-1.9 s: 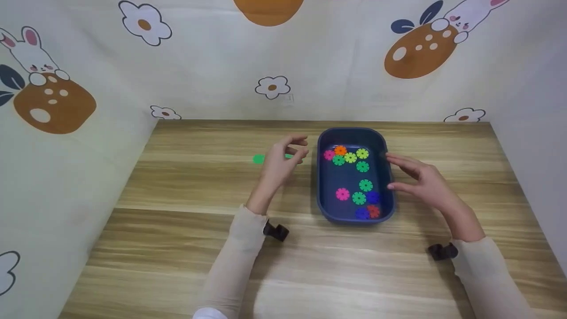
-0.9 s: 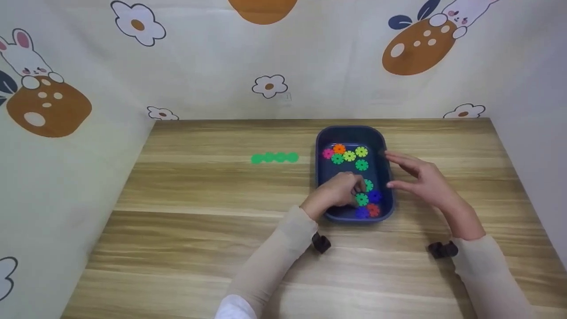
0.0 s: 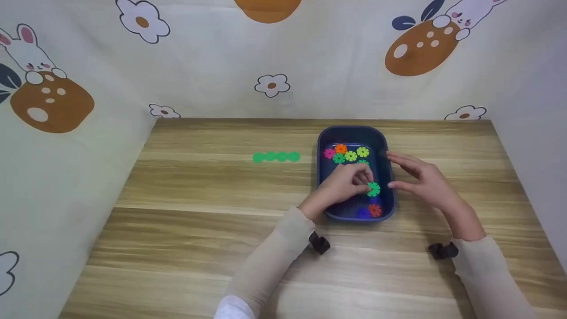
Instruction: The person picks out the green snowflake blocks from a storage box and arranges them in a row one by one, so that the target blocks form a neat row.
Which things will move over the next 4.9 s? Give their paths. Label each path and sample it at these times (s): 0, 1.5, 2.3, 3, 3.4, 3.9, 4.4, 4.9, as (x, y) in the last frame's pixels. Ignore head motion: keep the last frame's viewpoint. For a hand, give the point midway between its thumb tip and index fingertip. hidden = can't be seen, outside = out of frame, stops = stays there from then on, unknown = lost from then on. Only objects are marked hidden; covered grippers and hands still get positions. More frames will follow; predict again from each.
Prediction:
green snowflake block: (373, 189) (289, 133) (244, 151) (246, 158) stops
left hand: (367, 188) (281, 134) (238, 152) (230, 155) (232, 152) (254, 140) (294, 140) (331, 150)

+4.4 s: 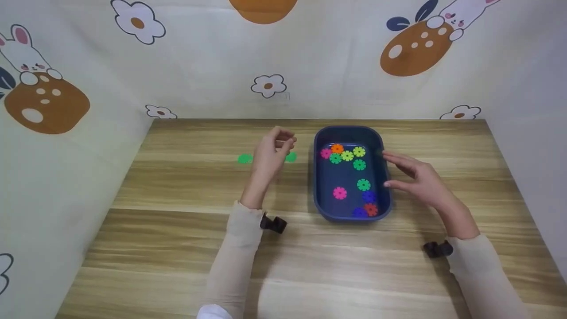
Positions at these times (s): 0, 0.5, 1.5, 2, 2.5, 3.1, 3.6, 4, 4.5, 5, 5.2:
green snowflake block: (363, 184) (363, 184) (363, 184) (362, 190) (358, 189) (359, 179) (356, 166) (327, 151) (278, 140) (244, 144) (236, 147)
left hand: (290, 140) (328, 150) (362, 182) (360, 194) (356, 193) (359, 181) (351, 167) (323, 153) (274, 142) (238, 145) (232, 148)

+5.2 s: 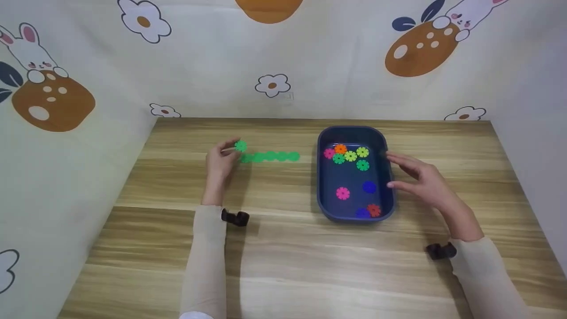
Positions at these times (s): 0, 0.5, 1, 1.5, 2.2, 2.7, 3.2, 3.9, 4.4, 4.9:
green snowflake block: (240, 146) (234, 154) stops
left hand: (235, 148) (228, 156) (229, 158) (224, 156) (231, 151) (246, 145) (267, 142) (308, 140) (352, 153) (360, 172)

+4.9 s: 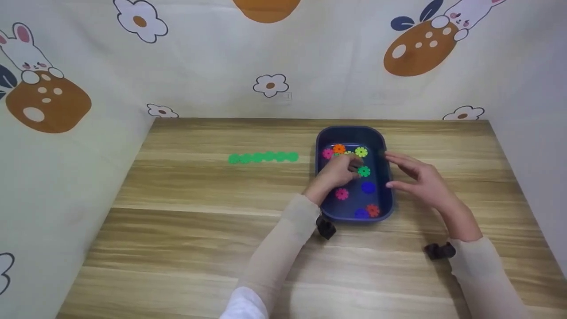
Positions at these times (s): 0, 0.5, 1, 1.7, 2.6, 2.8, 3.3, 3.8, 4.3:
green snowflake block: (364, 171) (357, 183) (361, 178) (363, 165) (281, 137) (260, 137) (225, 147) (220, 156) (221, 159)
left hand: (359, 172) (354, 188) (360, 179) (361, 165) (279, 136) (257, 136) (221, 146) (213, 155) (211, 155)

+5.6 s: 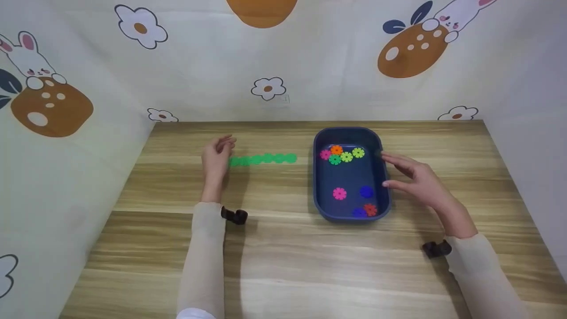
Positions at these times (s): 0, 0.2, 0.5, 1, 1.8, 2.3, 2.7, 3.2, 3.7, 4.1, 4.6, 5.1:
green snowflake block: (335, 159) (335, 159) (335, 159) (335, 159) (342, 160) (354, 179) (354, 183) (362, 180) (364, 167) (348, 152) (300, 134) (253, 130)
left hand: (227, 141) (240, 138) (265, 136) (314, 140) (344, 156) (350, 180) (349, 184) (354, 179) (356, 167) (337, 151) (291, 137) (244, 133)

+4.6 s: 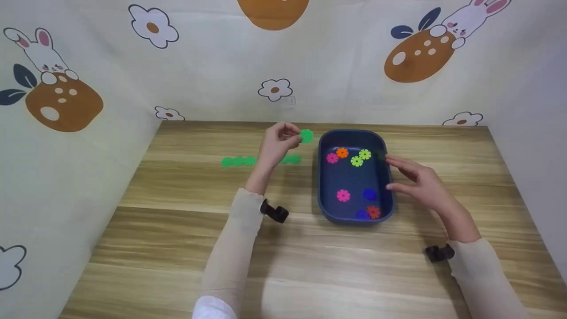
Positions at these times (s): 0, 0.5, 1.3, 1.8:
green snowflake block: (306, 136) (259, 130) (214, 149) (212, 161)
left hand: (297, 138) (250, 133) (207, 153) (204, 164)

